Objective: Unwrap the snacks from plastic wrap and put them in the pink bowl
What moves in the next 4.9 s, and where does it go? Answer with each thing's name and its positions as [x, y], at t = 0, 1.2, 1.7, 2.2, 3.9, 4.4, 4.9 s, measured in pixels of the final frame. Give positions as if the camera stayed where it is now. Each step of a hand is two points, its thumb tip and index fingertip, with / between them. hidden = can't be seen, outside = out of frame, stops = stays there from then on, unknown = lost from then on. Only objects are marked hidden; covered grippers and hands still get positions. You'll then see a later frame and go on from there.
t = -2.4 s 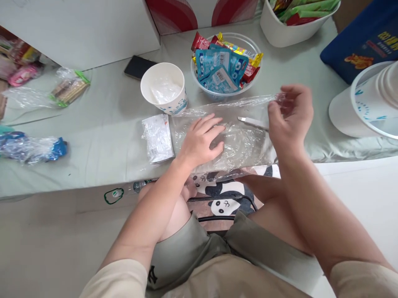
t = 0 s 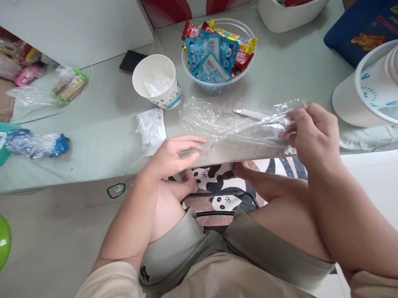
clear plastic wrap sheet: hidden [222, 139] [215, 141] [213, 142] [200, 160] [226, 131] [222, 134]
left hand: [201, 157]/[204, 151] [177, 124]/[178, 113] [176, 125]/[175, 109] [177, 131]/[177, 129] [170, 113]/[176, 113] [216, 134]/[218, 133] [209, 132]/[199, 131]

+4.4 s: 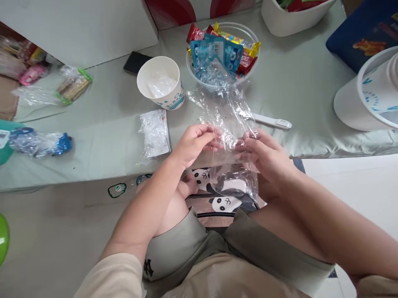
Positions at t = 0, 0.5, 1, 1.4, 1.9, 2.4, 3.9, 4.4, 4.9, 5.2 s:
clear plastic wrap sheet: [229, 132] [225, 136] [224, 131] [225, 134] [229, 139] [237, 136] [224, 133] [239, 136] [240, 143] [243, 151]
left hand: [219, 136]/[221, 134] [212, 134]/[202, 132] [203, 125]/[203, 130] [195, 118]/[198, 125] [212, 138]/[210, 140] [212, 129]/[196, 106] [205, 151]/[198, 137] [222, 171]/[213, 140] [206, 120]/[204, 105] [223, 135]/[219, 112]
right hand: [242, 138]/[245, 140] [240, 137]/[246, 139] [240, 139]/[247, 139] [247, 139]/[250, 139] [244, 134]/[253, 117] [255, 122]/[264, 110] [252, 151]/[261, 134] [268, 148]/[281, 143] [252, 141]/[270, 105] [251, 127]/[254, 115]

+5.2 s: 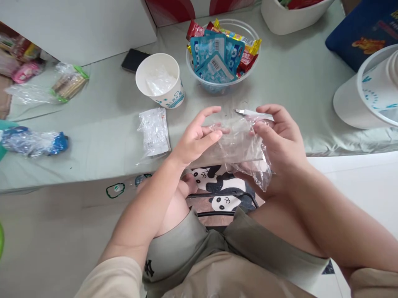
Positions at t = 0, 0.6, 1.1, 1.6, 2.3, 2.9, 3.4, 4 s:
clear plastic wrap sheet: [244, 149] [236, 136] [237, 135] [244, 132] [236, 137] [231, 154] [231, 143] [235, 137]
left hand: [224, 133]/[219, 110] [202, 111]/[207, 104] [210, 121]/[211, 107] [216, 147]/[218, 124] [213, 114]/[210, 116] [217, 126]/[216, 125] [215, 112]/[225, 115] [221, 122]/[217, 101]
right hand: [252, 124]/[254, 112] [247, 130]/[251, 104] [260, 123]/[252, 117] [269, 114]/[266, 107] [271, 128]/[263, 107] [242, 131]/[242, 123] [247, 125]/[246, 113] [266, 115]/[255, 114]

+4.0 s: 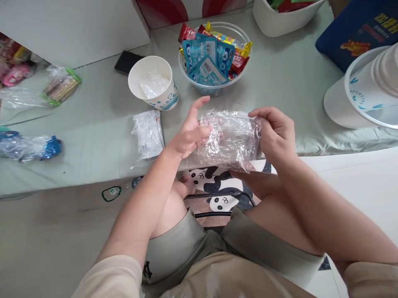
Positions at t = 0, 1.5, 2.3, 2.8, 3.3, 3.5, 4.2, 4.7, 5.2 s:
clear plastic wrap sheet: [229, 139] [226, 133] [223, 144] [224, 127] [220, 133] [218, 130] [220, 146] [176, 124] [140, 88]
left hand: [214, 124]/[211, 103] [200, 120]/[204, 126] [211, 141]/[217, 124] [216, 137]/[217, 126] [217, 139]/[216, 114] [212, 140]/[218, 117] [218, 141]/[213, 128] [172, 134]/[164, 122] [131, 95]/[139, 91]
right hand: [258, 117]/[248, 116] [247, 129]/[240, 128] [227, 155]/[222, 129] [227, 140]/[222, 134] [224, 142]/[216, 136] [232, 134]/[230, 127] [220, 138]/[225, 141] [193, 109]/[196, 121] [165, 98]/[168, 109]

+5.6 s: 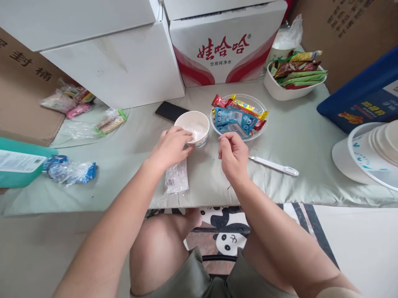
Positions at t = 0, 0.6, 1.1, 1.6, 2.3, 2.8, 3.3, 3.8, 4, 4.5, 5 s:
white paper cup with blue print: [193, 129] [199, 123] [220, 117] [256, 118] [270, 113] [284, 91] [307, 69] [302, 81] [302, 81] [302, 81] hidden
clear bowl of blue, red and yellow snack packets: [239, 118] [242, 115] [272, 116] [313, 109] [293, 73] [287, 52] [286, 56] stops
white packet in plastic wrap: [177, 176] [177, 176] [177, 176] [177, 176] [177, 176] [177, 176] [177, 176] [177, 176] [177, 176] [182, 166] [153, 158]
left hand: [192, 146]/[194, 144] [202, 139]/[201, 139] [223, 133]/[219, 135] [254, 133]/[249, 133] [266, 127]/[261, 128] [280, 104]/[273, 105] [298, 90]/[307, 78] [225, 127]/[226, 136] [159, 149]/[162, 143] [180, 164]/[180, 147] [139, 151]/[140, 144]
right hand: [223, 138]/[220, 142] [243, 143]/[245, 133] [263, 140]/[267, 142] [292, 130]/[296, 131] [286, 89]/[295, 86] [292, 62]/[293, 66] unknown

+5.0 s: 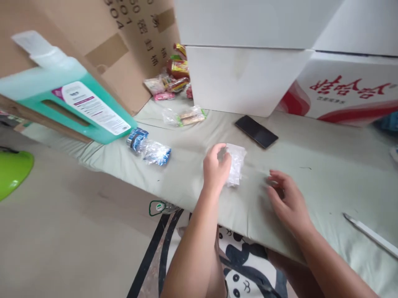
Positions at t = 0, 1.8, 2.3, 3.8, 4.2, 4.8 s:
pink ribbed bowl with snacks: hidden [159, 64] [173, 70] [146, 72] [151, 107] outside
plastic-wrapped red, yellow and green snack bundle: hidden [164, 48] [164, 48] [129, 50] [133, 86] [395, 164]
left hand: [225, 153]/[226, 146] [170, 127]/[172, 120] [169, 77]/[173, 73] [160, 76]/[161, 74] [170, 122]/[173, 119] outside/[377, 235]
right hand: [268, 187]/[268, 176] [182, 129]/[183, 132] [170, 85]/[169, 83] [165, 76]/[166, 81] [171, 98]/[181, 104] outside

